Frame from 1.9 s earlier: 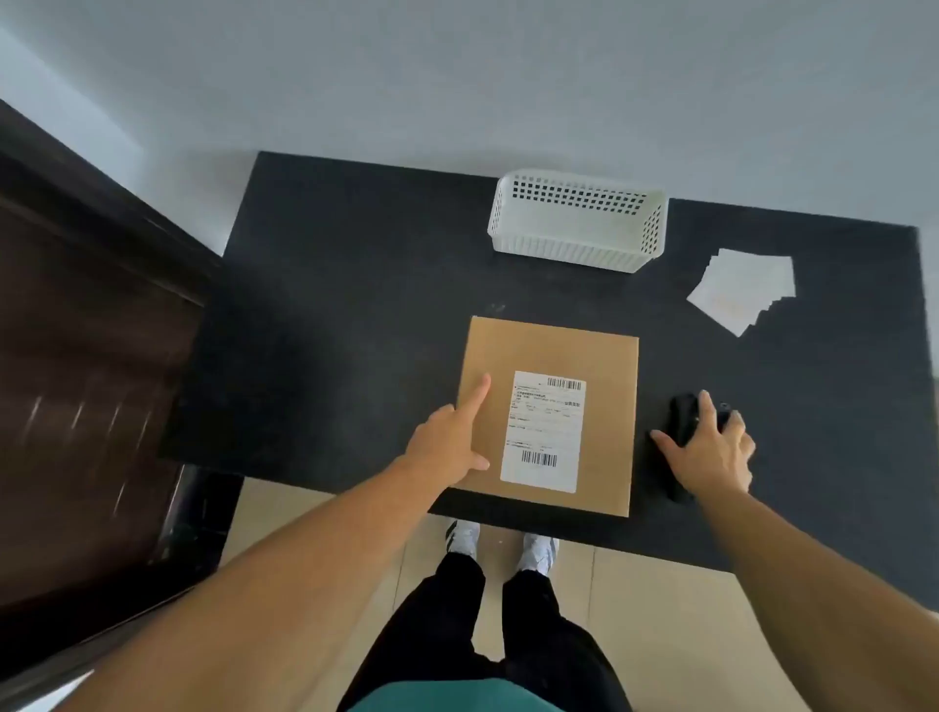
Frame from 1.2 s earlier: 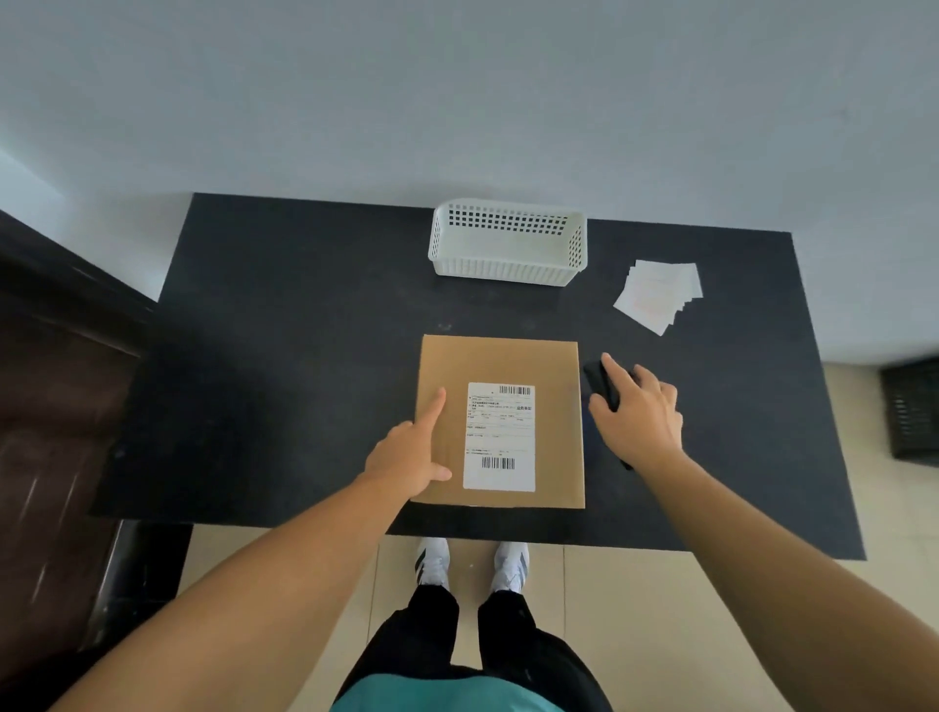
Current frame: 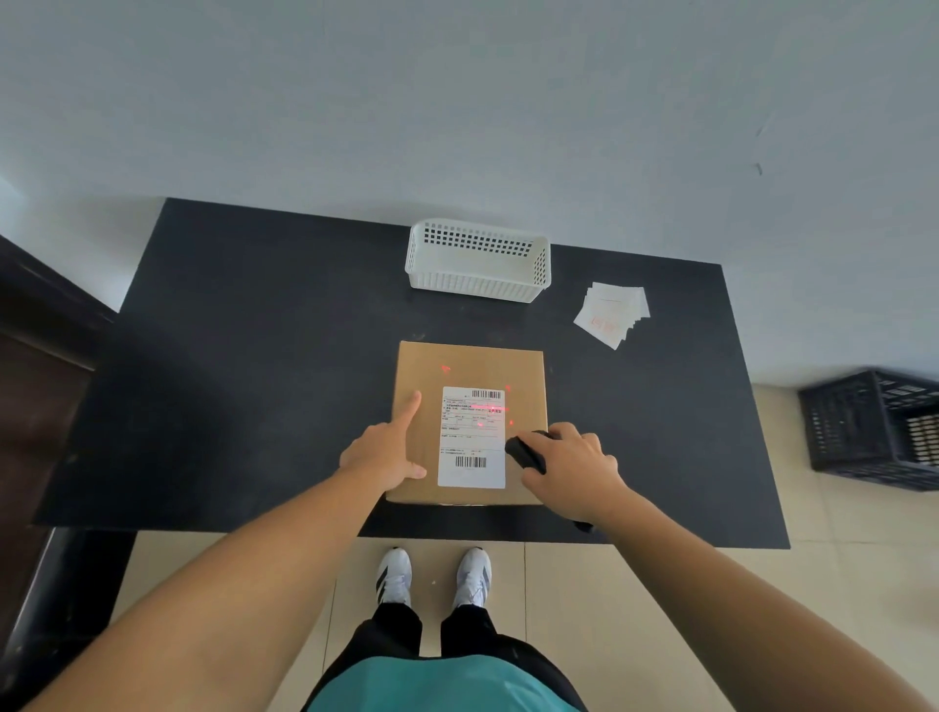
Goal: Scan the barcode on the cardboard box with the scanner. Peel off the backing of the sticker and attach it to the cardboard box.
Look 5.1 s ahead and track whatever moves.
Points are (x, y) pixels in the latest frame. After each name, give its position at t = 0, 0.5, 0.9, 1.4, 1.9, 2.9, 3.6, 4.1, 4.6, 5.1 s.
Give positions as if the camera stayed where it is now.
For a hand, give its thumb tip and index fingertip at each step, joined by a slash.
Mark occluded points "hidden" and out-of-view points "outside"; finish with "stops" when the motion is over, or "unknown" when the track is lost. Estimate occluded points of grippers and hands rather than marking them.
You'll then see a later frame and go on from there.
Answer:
black handheld barcode scanner: (540, 470) (542, 458) (586, 435) (571, 436) (572, 441) (578, 454) stops
white sticker with red stamp: (607, 316) (607, 316) (607, 316) (607, 316) (607, 316) (597, 321) (605, 322) (608, 322) (621, 307) (554, 348)
left hand: (423, 471)/(413, 390) (424, 472)/(415, 389) (424, 471)/(414, 387) (422, 472)/(414, 387) (424, 471)/(419, 384) (423, 474)/(420, 387) (423, 476)/(419, 389) (422, 475)/(419, 389) (425, 473)/(420, 387) (442, 443)/(447, 385)
right hand: (520, 464)/(518, 434) (526, 450)/(523, 418) (568, 421)/(590, 391) (557, 432)/(588, 394) (556, 422)/(589, 392) (590, 351)/(607, 331) (599, 343)/(620, 321) (627, 330)/(628, 326) (637, 317)/(634, 320) (537, 372)/(538, 364)

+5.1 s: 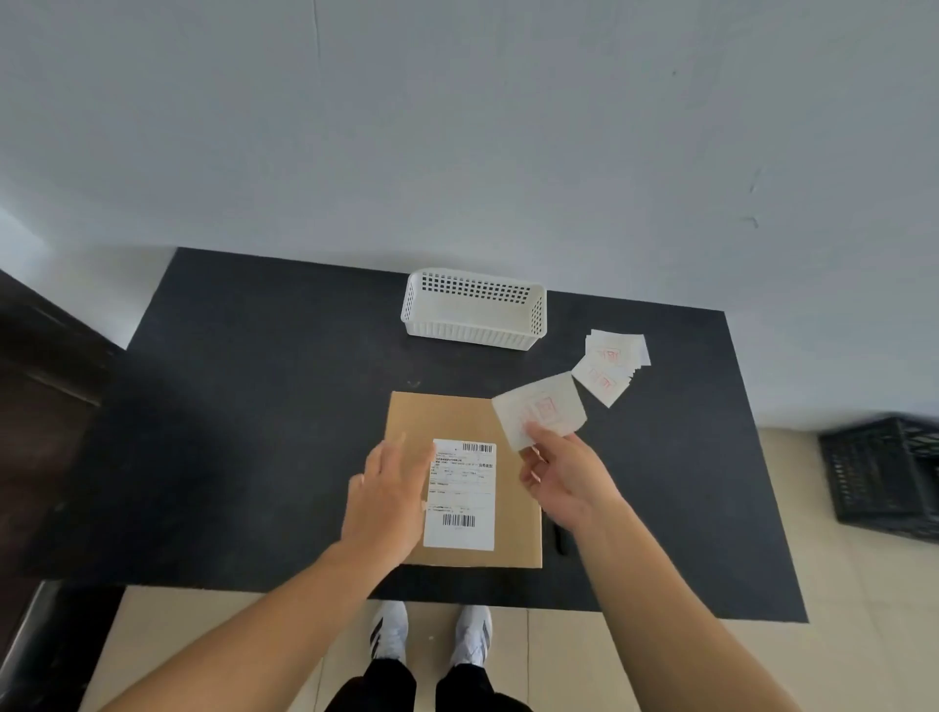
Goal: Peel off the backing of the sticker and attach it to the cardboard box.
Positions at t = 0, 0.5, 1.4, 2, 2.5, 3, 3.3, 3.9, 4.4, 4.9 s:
white sticker with red stamp: (538, 410) (479, 433) (468, 446) (469, 456) (467, 466) (487, 467) (509, 461) (478, 475) (458, 459) (446, 459)
translucent sticker backing paper: hidden hidden hidden hidden hidden hidden hidden (514, 451) (519, 456) (541, 448)
left hand: (428, 502)/(434, 442) (443, 416)/(460, 430) (440, 402)/(451, 409) (439, 411)/(454, 417) (436, 418)/(446, 431) (470, 463)/(475, 449) (488, 489)/(493, 481) (447, 465)/(458, 472) (413, 446)/(427, 456) (389, 443)/(405, 452)
right hand: (524, 432)/(526, 423) (472, 458)/(468, 446) (541, 427)/(526, 436) (540, 440)/(528, 457) (535, 447)/(524, 472) (519, 463)/(511, 486) (498, 479)/(486, 495) (526, 471)/(513, 492) (566, 470)/(549, 489) (603, 454)/(584, 458)

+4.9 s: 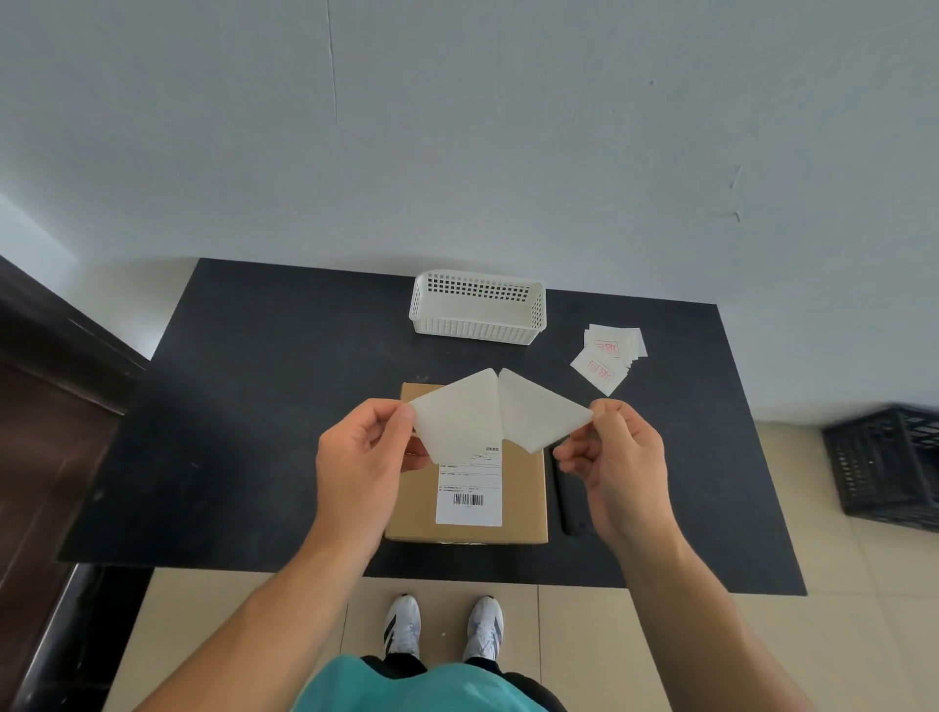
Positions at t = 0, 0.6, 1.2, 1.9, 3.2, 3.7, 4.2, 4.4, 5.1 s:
white sticker with red stamp: (456, 417) (415, 395) (436, 393) (450, 440) (453, 368) (471, 375) (514, 336) (519, 347) (518, 388)
translucent sticker backing paper: (540, 411) (577, 406) (529, 333) (503, 287) (488, 309) stops
left hand: (405, 409)/(419, 416) (378, 402)/(395, 402) (400, 402)/(414, 408) (420, 452)/(435, 456) (423, 372)/(424, 353) (432, 356)/(447, 331) (459, 358)/(468, 354) (477, 370)/(479, 364) (490, 396)/(484, 394)
right hand: (596, 418)/(578, 420) (608, 415)/(589, 409) (551, 327)/(536, 326) (525, 293)/(514, 302) (446, 391)/(459, 361) (489, 381)/(496, 380) (547, 335)/(549, 344) (558, 349)/(559, 356) (552, 395)/(549, 394)

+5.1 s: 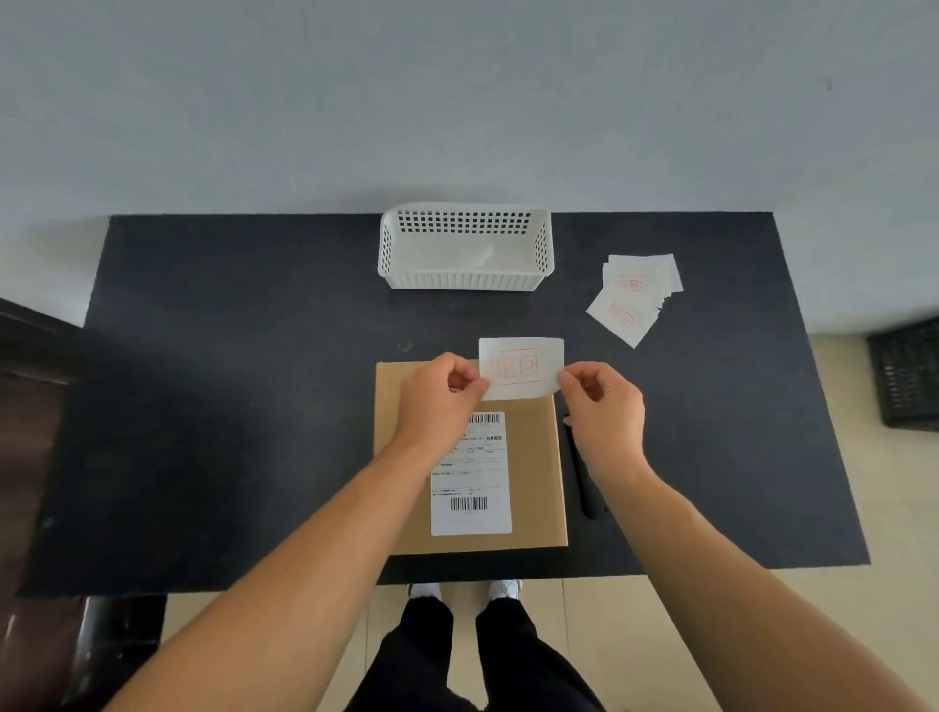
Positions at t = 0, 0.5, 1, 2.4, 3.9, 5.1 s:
left hand: (485, 380)/(477, 379) (480, 389)/(471, 391) (483, 387)/(475, 392) (486, 388)/(454, 363) (488, 359)/(451, 346) (487, 342)/(470, 364)
right hand: (566, 372)/(563, 370) (556, 381)/(553, 382) (556, 383)/(555, 383) (546, 381)/(547, 379) (539, 353)/(544, 365) (507, 350)/(541, 363)

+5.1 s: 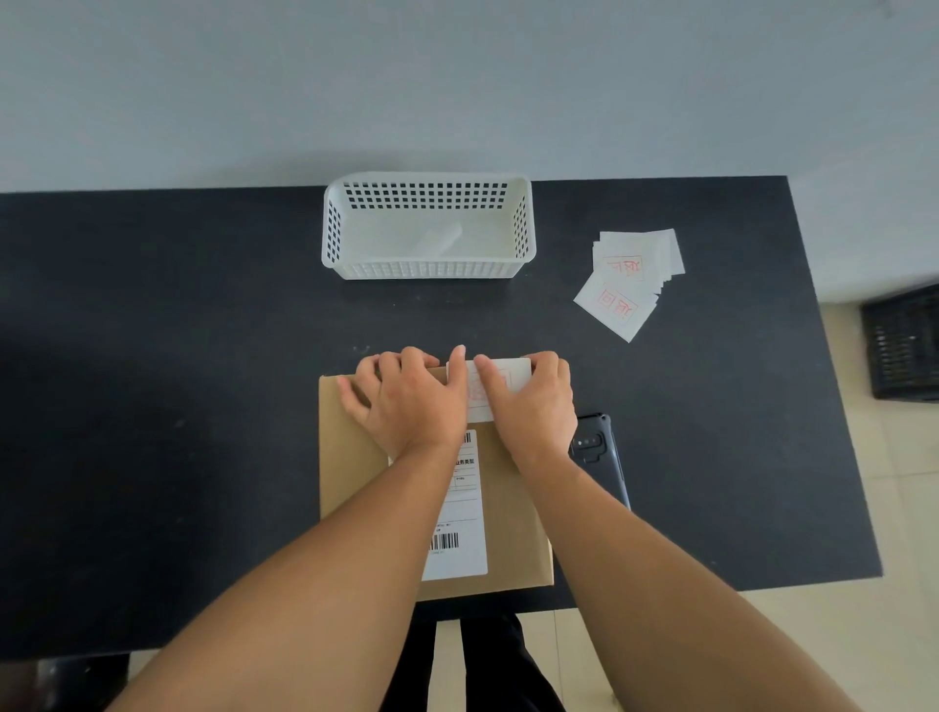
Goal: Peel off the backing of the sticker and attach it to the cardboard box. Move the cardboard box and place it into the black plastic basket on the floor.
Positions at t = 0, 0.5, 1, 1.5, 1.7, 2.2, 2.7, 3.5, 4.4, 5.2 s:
cardboard box with shipping label: (434, 482) (434, 482) (434, 482) (434, 482) (434, 482) (434, 482) (431, 484) (480, 453) outside outside
white sticker with red stamp: (489, 388) (487, 389) (489, 387) (488, 390) (493, 390) (487, 393) (487, 406) (588, 373) hidden hidden
left hand: (457, 348)/(437, 373) (442, 353)/(436, 371) (468, 352)/(438, 369) (444, 356)/(442, 362) (427, 357)/(441, 360) (398, 434)/(363, 373) (365, 535)/(313, 457) (390, 528)/(344, 424) outside outside
right hand: (481, 356)/(523, 367) (534, 356)/(522, 375) (479, 347)/(521, 362) (527, 353)/(519, 368) (549, 366)/(534, 380) (479, 415)/(523, 351) (479, 557)/(527, 452) (530, 575)/(610, 464) outside unknown

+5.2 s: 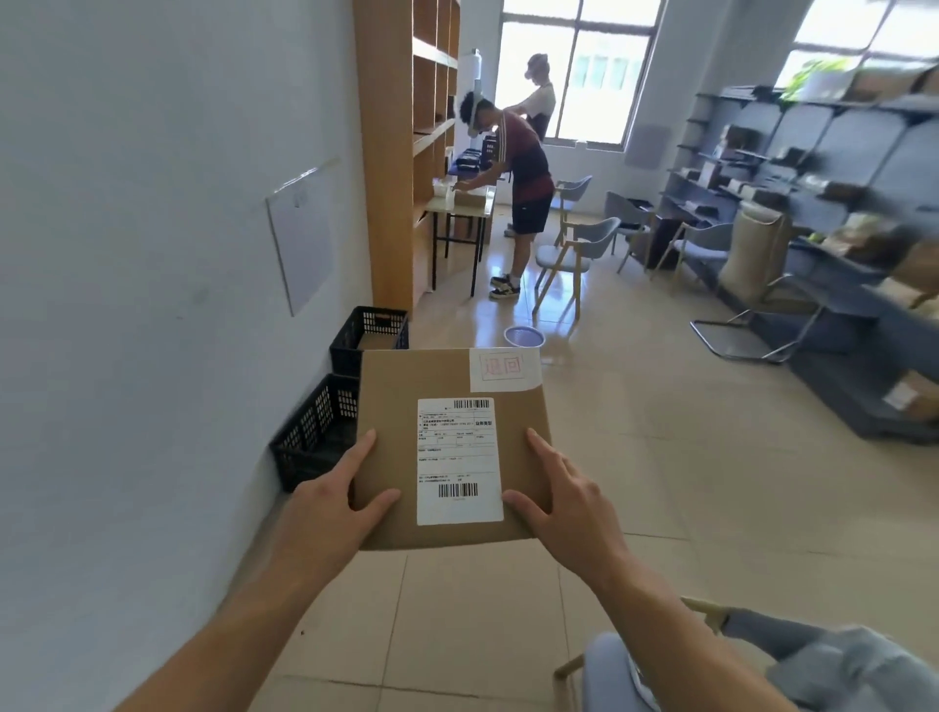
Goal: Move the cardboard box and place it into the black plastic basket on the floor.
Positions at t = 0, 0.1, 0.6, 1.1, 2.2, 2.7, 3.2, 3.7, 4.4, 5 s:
cardboard box with shipping label: (452, 448) (456, 420) (468, 350) (464, 312) (374, 225) (331, 230) (317, 245) (319, 285) (335, 383) (343, 427)
white sticker with red stamp: (505, 368) (508, 347) (511, 292) (497, 264) (389, 190) (336, 195) (307, 210) (305, 254) (321, 358) (332, 405)
left hand: (395, 487)/(369, 423) (402, 454)/(378, 394) (423, 368)/(406, 323) (431, 322)/(411, 286) (357, 230)/(336, 210) (324, 237)/(299, 220) (324, 252)/(295, 243) (322, 288)/(301, 289) (336, 387)/(318, 395) (341, 439)/(327, 444)
right hand: (507, 489)/(535, 426) (507, 457)/(535, 401) (507, 378)/(533, 336) (497, 328)/(515, 296) (399, 230)/(414, 208) (356, 227)/(362, 211) (340, 231)/(334, 219) (342, 271)/(333, 262) (349, 361)/(346, 361) (353, 405)/(356, 406)

